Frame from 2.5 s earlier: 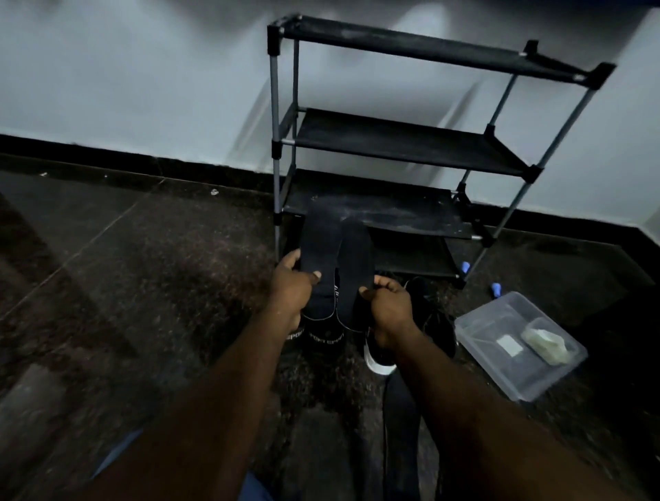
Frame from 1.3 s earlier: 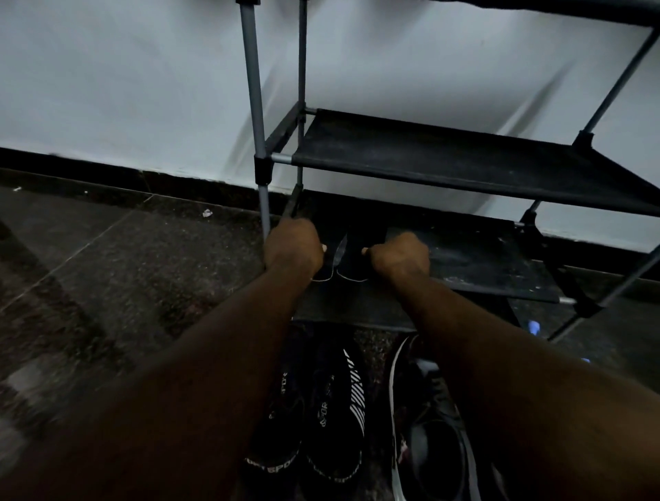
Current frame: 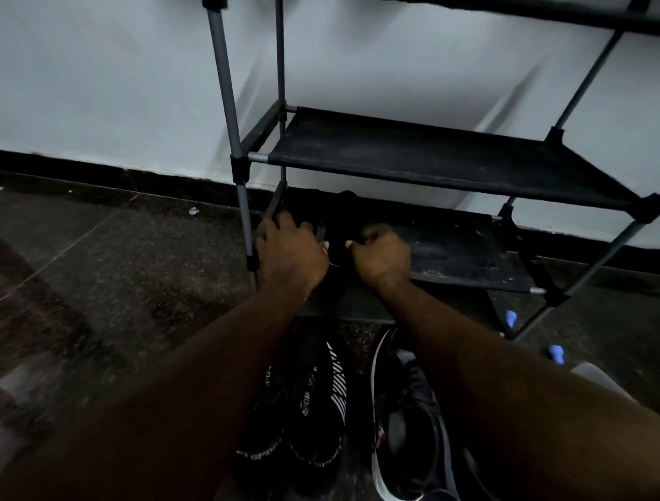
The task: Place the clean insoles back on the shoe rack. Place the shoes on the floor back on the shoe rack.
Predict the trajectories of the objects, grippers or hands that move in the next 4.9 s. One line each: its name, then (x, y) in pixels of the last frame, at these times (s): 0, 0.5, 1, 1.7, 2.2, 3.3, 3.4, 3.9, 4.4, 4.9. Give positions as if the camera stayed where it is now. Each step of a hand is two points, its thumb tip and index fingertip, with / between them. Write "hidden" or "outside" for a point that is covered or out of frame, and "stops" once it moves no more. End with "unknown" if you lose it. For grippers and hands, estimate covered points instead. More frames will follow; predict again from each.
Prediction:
plain black insole: outside outside outside outside outside (440, 289) (431, 272) (423, 242) stops
plain black insole: hidden outside outside outside outside (492, 296) (478, 275) (457, 247) (462, 244) (464, 245)
left hand: (322, 242)/(300, 232) (404, 345)/(403, 320) outside outside outside (445, 355)/(457, 329) (436, 322)/(439, 302) (427, 277)/(418, 267) (437, 265)/(411, 261) (431, 341)/(429, 335)
right hand: (348, 241)/(367, 236) (426, 348)/(421, 337) outside outside outside (507, 331)/(531, 349) (493, 293)/(507, 304) (474, 272)/(476, 273) (479, 265)/(482, 268) (465, 355)/(466, 342)

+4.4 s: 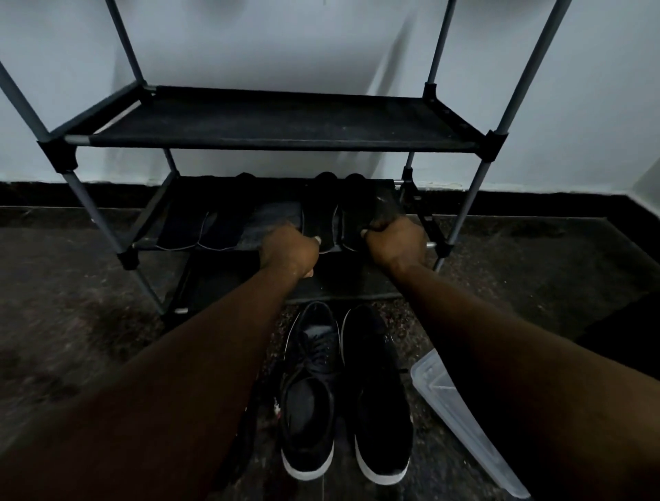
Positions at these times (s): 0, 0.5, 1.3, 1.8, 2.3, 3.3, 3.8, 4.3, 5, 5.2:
black sport shoe with white stripes: (173, 373) (173, 373) (173, 373) (181, 381) (175, 392) (0, 204) outside outside outside outside
black sport shoe with white stripes: (205, 430) (205, 430) (205, 430) (196, 399) (196, 420) outside hidden outside outside outside
left hand: (322, 236)/(301, 236) (298, 312)/(297, 307) (118, 488)/(126, 446) (106, 483)/(129, 461) (105, 486)/(120, 466) unknown
right hand: (366, 231)/(372, 233) (333, 320)/(336, 307) outside/(172, 461) (203, 474)/(198, 442) (188, 482)/(195, 461) unknown

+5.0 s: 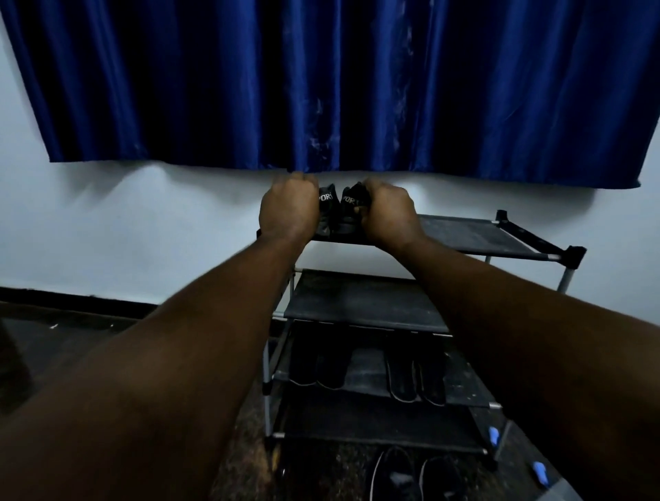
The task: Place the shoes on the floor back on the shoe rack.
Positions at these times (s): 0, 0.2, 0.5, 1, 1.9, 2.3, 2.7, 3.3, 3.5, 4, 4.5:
black sneaker with white sole: (392, 478) (392, 478) (392, 478) (392, 478) outside outside (432, 440) (475, 350) (461, 337) (441, 215) (431, 219)
black sneaker with white sole: (441, 481) (441, 481) (441, 481) (441, 481) outside outside (500, 440) (594, 330) (569, 317) (494, 210) (478, 221)
left hand: (296, 205)/(304, 188) (300, 213)/(308, 188) (330, 228)/(341, 188) (432, 424)/(434, 408) outside outside outside unknown
right hand: (364, 210)/(359, 192) (362, 220)/(362, 188) (374, 244)/(377, 202) (450, 441)/(459, 425) outside outside outside unknown

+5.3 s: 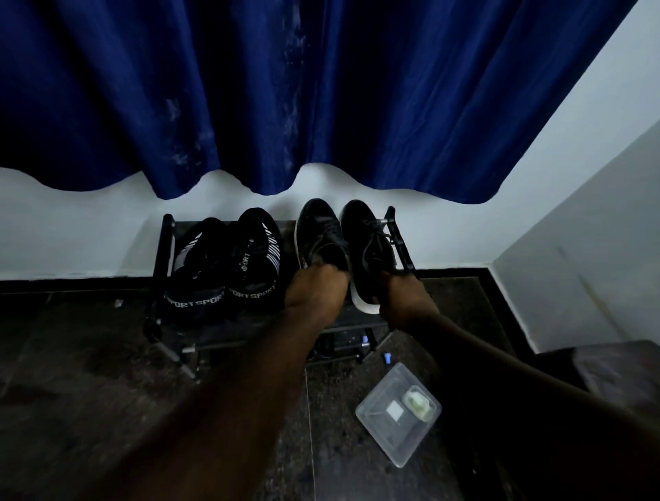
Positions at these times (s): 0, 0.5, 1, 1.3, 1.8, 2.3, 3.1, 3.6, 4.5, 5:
black sport shoe with white stripes: (198, 271) (198, 271) (198, 271) (195, 256) (195, 255) (201, 251) (199, 244) (199, 244) hidden hidden
black sport shoe with white stripes: (255, 262) (255, 262) (255, 262) (256, 251) (258, 254) (259, 256) (256, 249) (256, 249) hidden hidden
left hand: (332, 284)/(338, 278) (322, 295)/(338, 264) (261, 279)/(271, 252) (203, 313)/(198, 284) (188, 310)/(190, 296) (193, 310)/(204, 286) (325, 299)/(334, 279) (446, 363)/(441, 353) unknown
right hand: (388, 301)/(373, 274) (377, 296)/(372, 269) (315, 296)/(314, 267) (231, 306)/(236, 274) (247, 296)/(248, 285) (256, 295)/(251, 284) (339, 302)/(346, 280) (470, 362)/(466, 351) (402, 359)/(404, 355) unknown

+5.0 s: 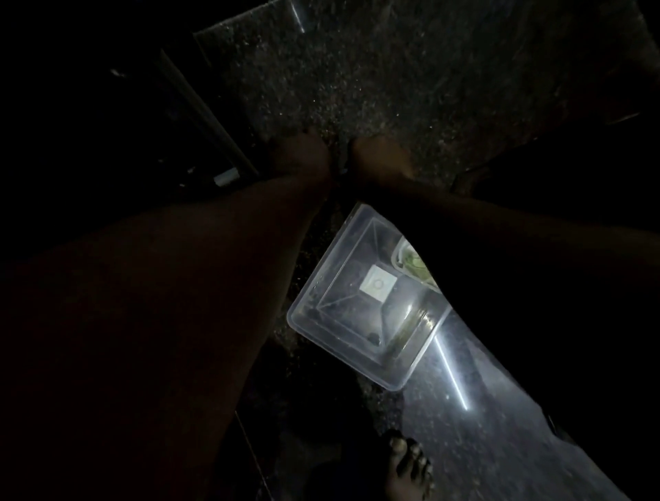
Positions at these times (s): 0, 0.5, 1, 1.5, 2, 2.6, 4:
small bottle with blue cap: (279, 159) (279, 159) (279, 159) (279, 159) (279, 159) (351, 232) (313, 166)
small bottle with blue cap: (352, 176) (359, 171) (380, 234) (371, 231) (372, 235) (356, 216) (310, 148)
clear plastic tub: (371, 295) (371, 295) (371, 295) (371, 295) (371, 295) (384, 263) (348, 170)

